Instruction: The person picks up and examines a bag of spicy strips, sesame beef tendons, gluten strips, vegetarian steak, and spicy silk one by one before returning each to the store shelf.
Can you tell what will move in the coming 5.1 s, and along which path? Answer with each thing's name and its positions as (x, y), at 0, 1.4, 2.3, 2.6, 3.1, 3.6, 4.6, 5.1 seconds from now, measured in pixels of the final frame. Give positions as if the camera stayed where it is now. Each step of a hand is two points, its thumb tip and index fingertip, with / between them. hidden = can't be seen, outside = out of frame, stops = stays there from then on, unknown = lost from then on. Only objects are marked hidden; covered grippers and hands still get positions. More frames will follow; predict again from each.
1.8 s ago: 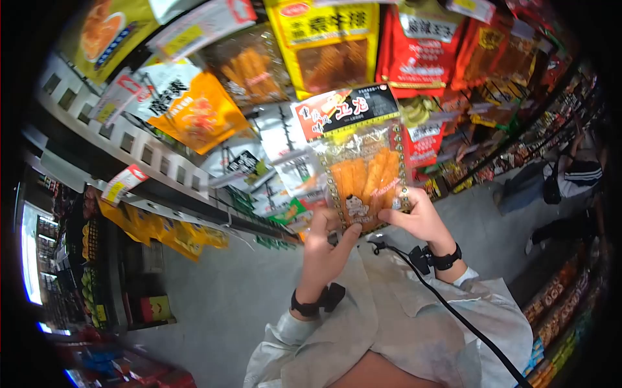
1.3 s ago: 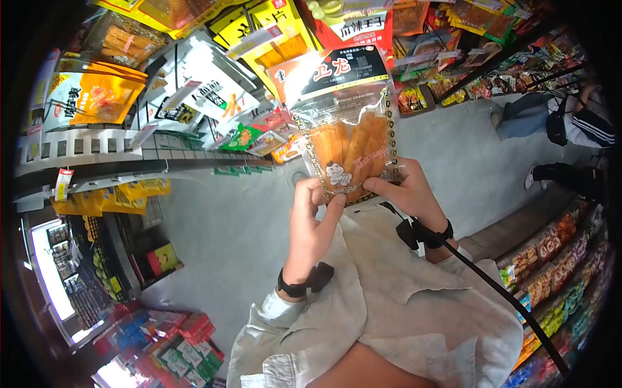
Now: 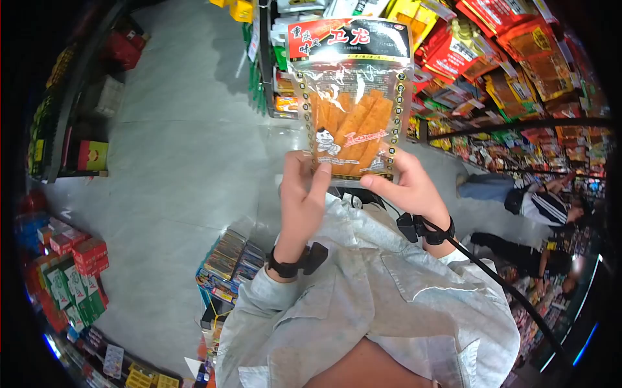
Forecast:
clear spicy gluten strip bag with red and black top: (351, 102) (481, 166) (444, 152) (388, 148) (339, 151) (402, 141) (394, 135) (371, 136)
left hand: (325, 165)/(318, 160) (489, 219)/(491, 206) (461, 211)/(461, 199) (427, 207)/(424, 194) (406, 202)/(401, 188) (449, 182)/(443, 166) (439, 178)/(427, 157) (426, 176)/(413, 147)
right hand: (362, 186)/(358, 149) (490, 213)/(486, 198) (462, 208)/(458, 192) (421, 206)/(412, 185) (390, 202)/(381, 183) (450, 176)/(440, 163) (446, 176)/(435, 160) (433, 175)/(426, 162)

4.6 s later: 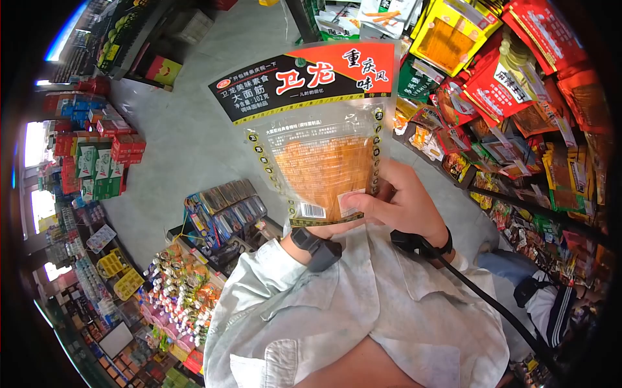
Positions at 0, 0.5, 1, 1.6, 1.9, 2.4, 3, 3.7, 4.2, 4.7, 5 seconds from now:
clear spicy gluten strip bag with red and black top: (316, 134) (281, 125) (289, 122) (313, 123) (310, 122) (319, 122) (336, 123) (390, 139) (375, 157) (332, 162) (268, 166)
left hand: (371, 209)/(373, 180) (349, 196)/(352, 159) (364, 194)/(364, 163) (376, 196)/(372, 165) (368, 183)/(368, 154) (369, 188)/(371, 159) (385, 194)/(385, 162) (420, 217)/(426, 190) (412, 227)/(415, 207) (355, 206)/(370, 204) (289, 205)/(306, 204)
right hand: (352, 202)/(353, 179) (306, 185)/(323, 172) (326, 184)/(339, 169) (351, 181)/(346, 154) (347, 179)/(342, 154) (352, 181)/(349, 154) (366, 184)/(362, 159) (416, 197)/(411, 178) (397, 213)/(392, 195) (350, 217)/(353, 198) (274, 217)/(278, 200)

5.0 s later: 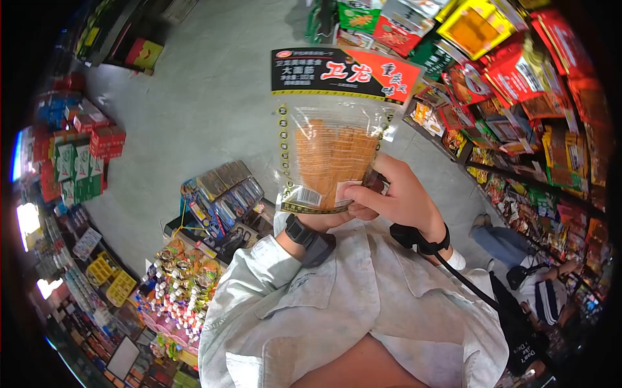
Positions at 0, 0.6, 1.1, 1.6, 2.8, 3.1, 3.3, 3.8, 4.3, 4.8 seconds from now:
clear spicy gluten strip bag with red and black top: (333, 131) (196, 155) (315, 92) (489, 92) (486, 55) (478, 14) outside hidden hidden hidden
left hand: (360, 177)/(373, 175) (213, 184)/(240, 195) (266, 132)/(274, 142) (455, 124)/(456, 104) (466, 84)/(462, 64) (453, 33)/(443, 16) outside unknown
right hand: (351, 192)/(350, 171) (268, 182)/(259, 147) (322, 164)/(317, 118) (493, 128)/(484, 112) (496, 78)/(488, 74) (484, 32)/(478, 28) (470, 2)/(467, 1) unknown

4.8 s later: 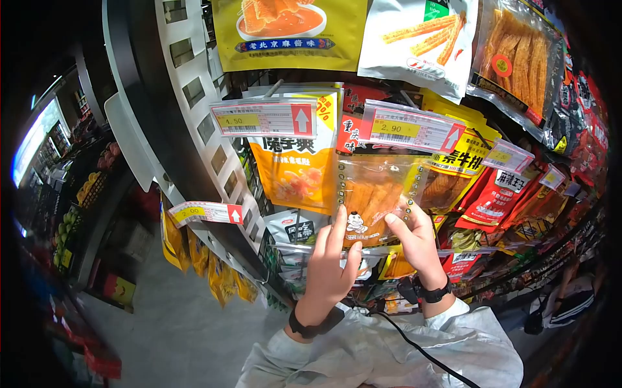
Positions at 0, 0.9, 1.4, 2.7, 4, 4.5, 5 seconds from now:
clear spicy gluten strip bag with red and black top: (381, 182) (386, 174) (389, 164) (373, 164) stops
yellow vegetarian steak bag: (455, 167) (455, 167) (455, 167) (455, 167) (464, 203) (474, 220) (471, 261)
left hand: (357, 246)/(338, 208) (356, 229)/(332, 182) (388, 180)/(387, 139) (401, 172)/(398, 150) (432, 252)/(416, 208) (431, 277)/(428, 245) (455, 316)/(449, 300)
right hand: (387, 219)/(385, 201) (401, 172)/(415, 146) (410, 171)/(425, 141) (411, 187)/(420, 150) (485, 236)/(486, 229) (496, 261)/(496, 247) (486, 293)/(492, 276)

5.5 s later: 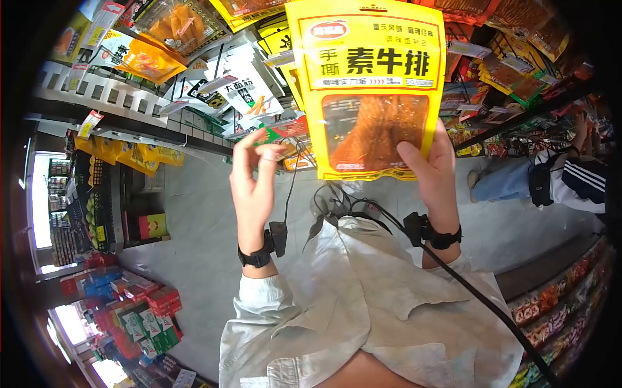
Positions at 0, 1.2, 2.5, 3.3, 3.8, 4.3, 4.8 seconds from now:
yellow vegetarian steak bag: (371, 89) (283, 88) (250, 154) (434, 217) (476, 236) (425, 247) (312, 228)
left hand: (269, 148)/(264, 133) (192, 176)/(190, 166) (242, 203)/(241, 180) (390, 257)/(390, 238) (431, 274)/(430, 253) (407, 288)/(403, 251) (294, 265)/(289, 233)
right hand: (399, 145)/(407, 112) (302, 132)/(318, 102) (259, 197)/(277, 168) (442, 261)/(452, 239) (473, 275)/(480, 255) (413, 290)/(427, 259) (309, 276)/(315, 247)

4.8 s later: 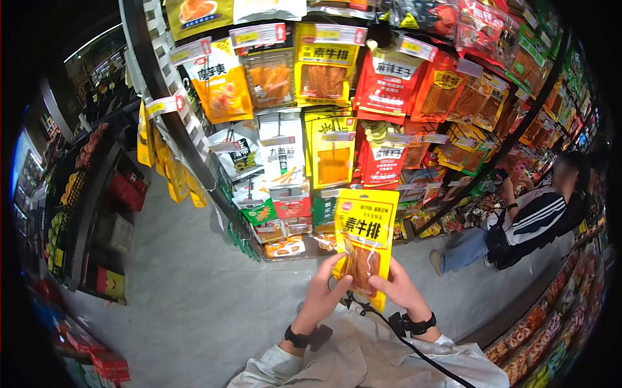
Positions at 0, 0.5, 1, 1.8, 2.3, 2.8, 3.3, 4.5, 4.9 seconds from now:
yellow vegetarian steak bag: (364, 244) (342, 225) (333, 156) (328, 71) (329, 73) (327, 72) stops
left hand: (350, 278)/(342, 254) (309, 268)/(308, 249) (309, 190)/(305, 159) (316, 96)/(303, 66) (318, 88)/(307, 66) (315, 98)/(306, 74) (297, 173)/(299, 161) (356, 221)/(354, 213) (303, 197)/(301, 192)
right hand: (370, 277)/(368, 258) (362, 239)/(375, 208) (352, 156)/(373, 128) (350, 72)/(366, 52) (346, 74)/(362, 55) (346, 82)/(366, 60) (354, 154)/(353, 147) (392, 195)/(389, 191) (375, 191)/(372, 188)

